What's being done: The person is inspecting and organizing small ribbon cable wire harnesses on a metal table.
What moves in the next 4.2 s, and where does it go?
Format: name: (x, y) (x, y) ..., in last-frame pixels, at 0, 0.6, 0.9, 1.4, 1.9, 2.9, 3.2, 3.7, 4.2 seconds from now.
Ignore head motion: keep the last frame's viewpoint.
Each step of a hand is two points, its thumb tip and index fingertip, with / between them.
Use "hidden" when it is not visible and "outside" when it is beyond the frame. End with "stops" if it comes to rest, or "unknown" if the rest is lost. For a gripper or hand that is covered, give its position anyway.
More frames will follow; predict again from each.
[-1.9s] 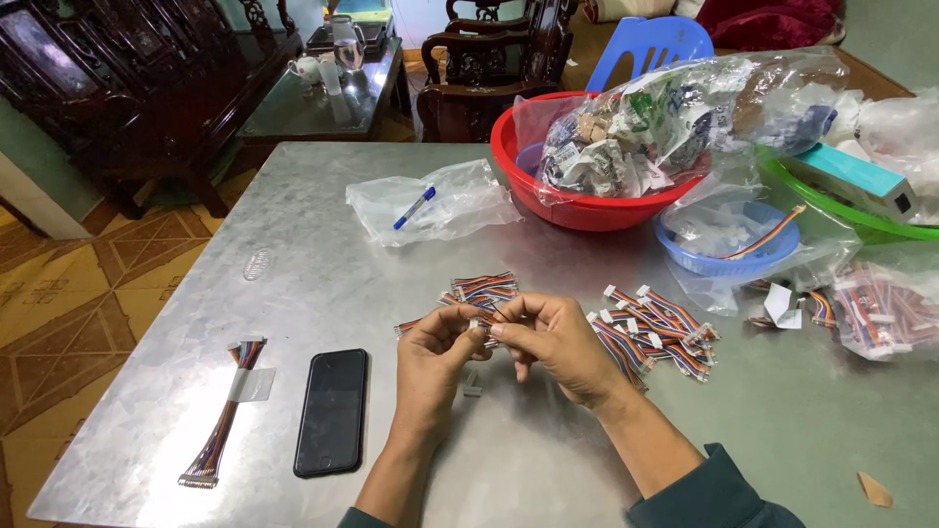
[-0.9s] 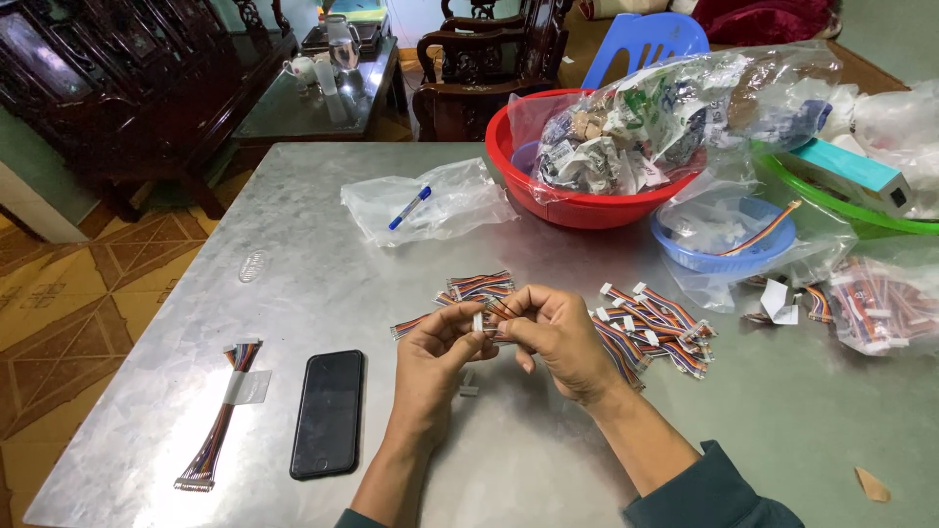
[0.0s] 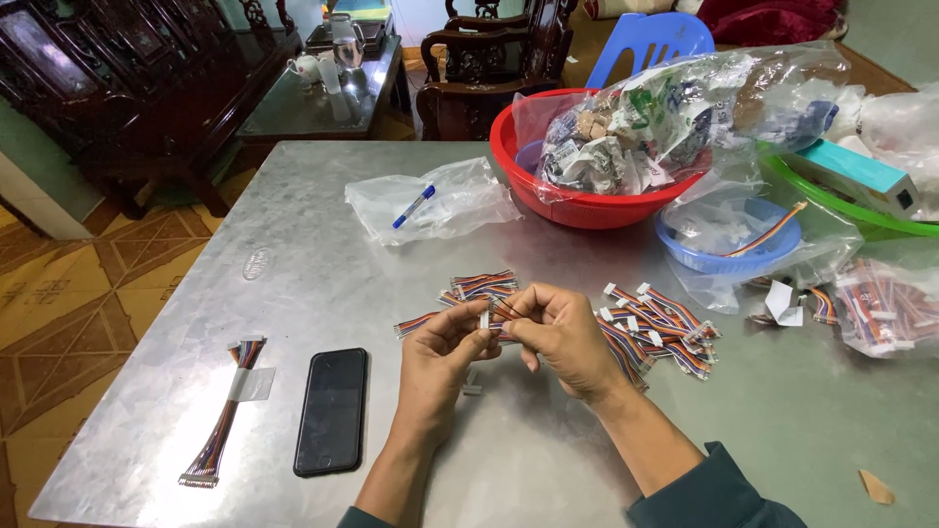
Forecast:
right hand: (501, 327)/(517, 331) (497, 326)/(502, 329) (496, 326)/(501, 332) (493, 324)/(500, 333) (494, 325)/(491, 328) (497, 323)/(498, 321) (505, 324)/(508, 323) (502, 325)/(511, 327) (497, 325)/(502, 327)

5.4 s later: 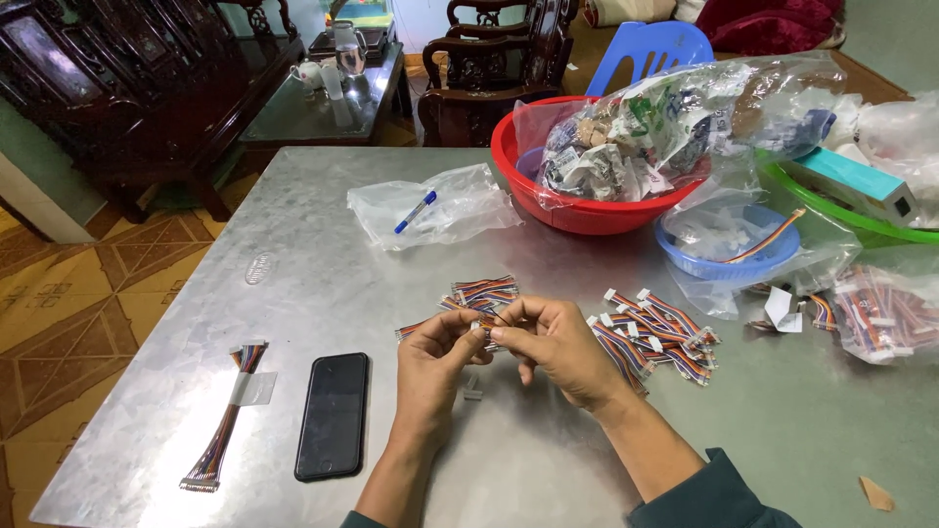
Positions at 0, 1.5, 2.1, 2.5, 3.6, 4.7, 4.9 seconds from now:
right hand: (490, 332)/(490, 334) (505, 329)/(517, 333) (502, 328)/(516, 333) (503, 329)/(510, 332) (500, 325)/(506, 330) (491, 331)/(498, 337) (491, 328)/(495, 335)

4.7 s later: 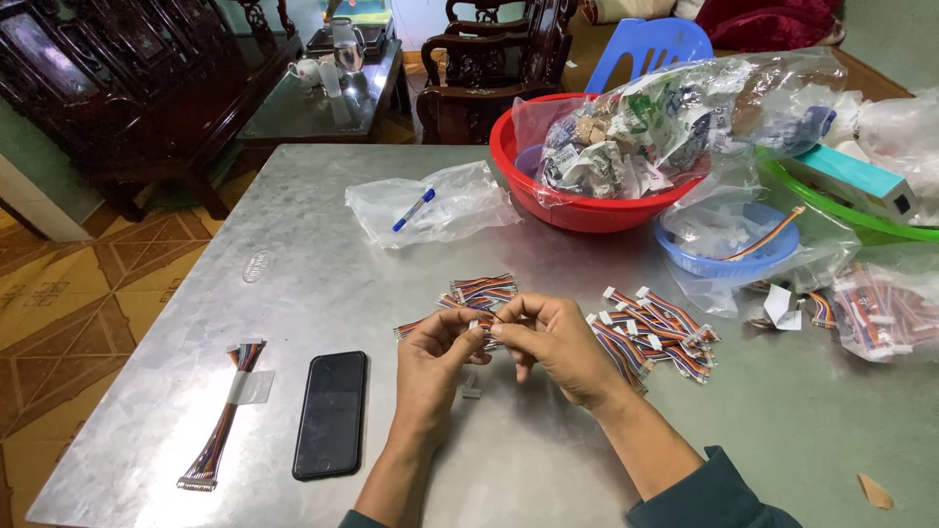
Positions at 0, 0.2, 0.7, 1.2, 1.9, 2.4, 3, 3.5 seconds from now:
right hand: (489, 328)/(497, 335) (490, 325)/(493, 333) (499, 326)/(505, 327) (507, 327)/(519, 330) (504, 329)/(522, 331) (504, 328)/(516, 334) (497, 326)/(505, 332) (491, 324)/(492, 325)

